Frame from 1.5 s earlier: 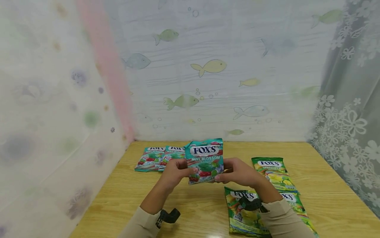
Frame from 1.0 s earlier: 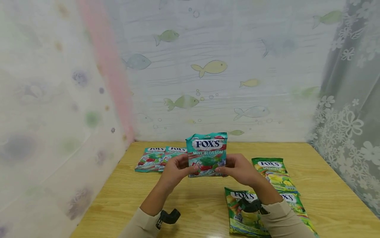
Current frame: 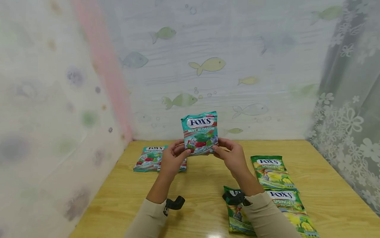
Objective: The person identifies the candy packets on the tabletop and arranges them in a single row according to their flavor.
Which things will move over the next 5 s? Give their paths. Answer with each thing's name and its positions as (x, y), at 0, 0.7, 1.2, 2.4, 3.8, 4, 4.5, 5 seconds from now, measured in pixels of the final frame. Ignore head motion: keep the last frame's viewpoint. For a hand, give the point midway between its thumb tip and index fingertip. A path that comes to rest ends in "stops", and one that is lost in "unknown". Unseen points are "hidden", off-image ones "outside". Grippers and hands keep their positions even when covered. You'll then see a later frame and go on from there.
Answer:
teal Fox's Mint Blossom candy packet: (200, 134) (199, 145) (199, 152) (200, 159) stops
left hand: (186, 145) (185, 154) (185, 157) (186, 160) (185, 162) (185, 162) (185, 162) (191, 159)
right hand: (213, 143) (211, 154) (211, 159) (213, 162) (212, 164) (212, 164) (211, 164) (209, 157)

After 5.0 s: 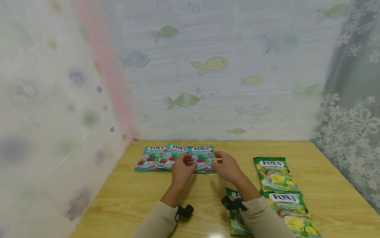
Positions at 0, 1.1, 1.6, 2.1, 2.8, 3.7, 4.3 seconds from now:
green Fox's Spring Tea candy packet: (275, 174) (275, 174) (275, 174) (275, 174) (275, 174) (274, 170) (265, 161)
left hand: (193, 159) (235, 169) (250, 174) (259, 174) (263, 176) (261, 172) (250, 162)
right hand: (211, 158) (270, 156) (290, 163) (288, 172) (288, 174) (286, 169) (276, 161)

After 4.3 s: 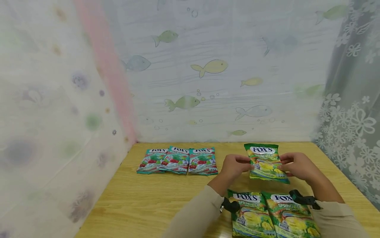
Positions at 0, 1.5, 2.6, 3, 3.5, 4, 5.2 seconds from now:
green Fox's Spring Tea candy packet: (265, 162) (232, 159) (231, 162) stops
left hand: (250, 163) (220, 159) (218, 163) stops
right hand: (277, 162) (243, 159) (241, 164) stops

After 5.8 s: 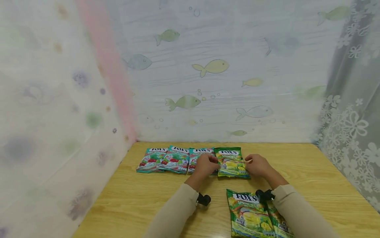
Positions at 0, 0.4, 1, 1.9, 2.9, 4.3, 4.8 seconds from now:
green Fox's Spring Tea candy packet: (249, 214) (249, 214) (249, 214) (250, 214) (242, 200) (240, 187) (238, 175)
left hand: (218, 163) (221, 167) (229, 183) (228, 190) (222, 174) (224, 187) (222, 180)
right hand: (244, 163) (247, 165) (249, 174) (248, 178) (245, 180) (246, 169) (243, 181)

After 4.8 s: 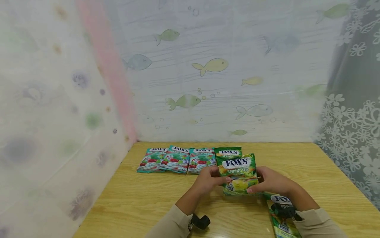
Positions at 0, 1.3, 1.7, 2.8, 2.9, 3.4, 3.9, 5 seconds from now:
green Fox's Spring Tea candy packet: (239, 175) (241, 156) (247, 145) (259, 148) (260, 150) (260, 157) (260, 160) (260, 163)
left hand: (222, 179) (230, 166) (233, 151) (242, 156) (243, 158) (245, 164) (246, 167) (246, 168)
right hand: (244, 180) (248, 166) (257, 153) (271, 154) (272, 155) (271, 163) (274, 165) (273, 166)

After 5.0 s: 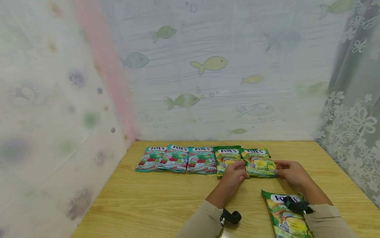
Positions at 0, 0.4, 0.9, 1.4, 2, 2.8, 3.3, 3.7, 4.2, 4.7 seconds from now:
left hand: (245, 167) (244, 167) (243, 166) (242, 165) (242, 165) (244, 163) (252, 169) (256, 181) (260, 196) (266, 207)
right hand: (273, 165) (272, 166) (272, 166) (272, 166) (272, 167) (272, 166) (276, 166) (293, 174) (309, 193) (307, 206)

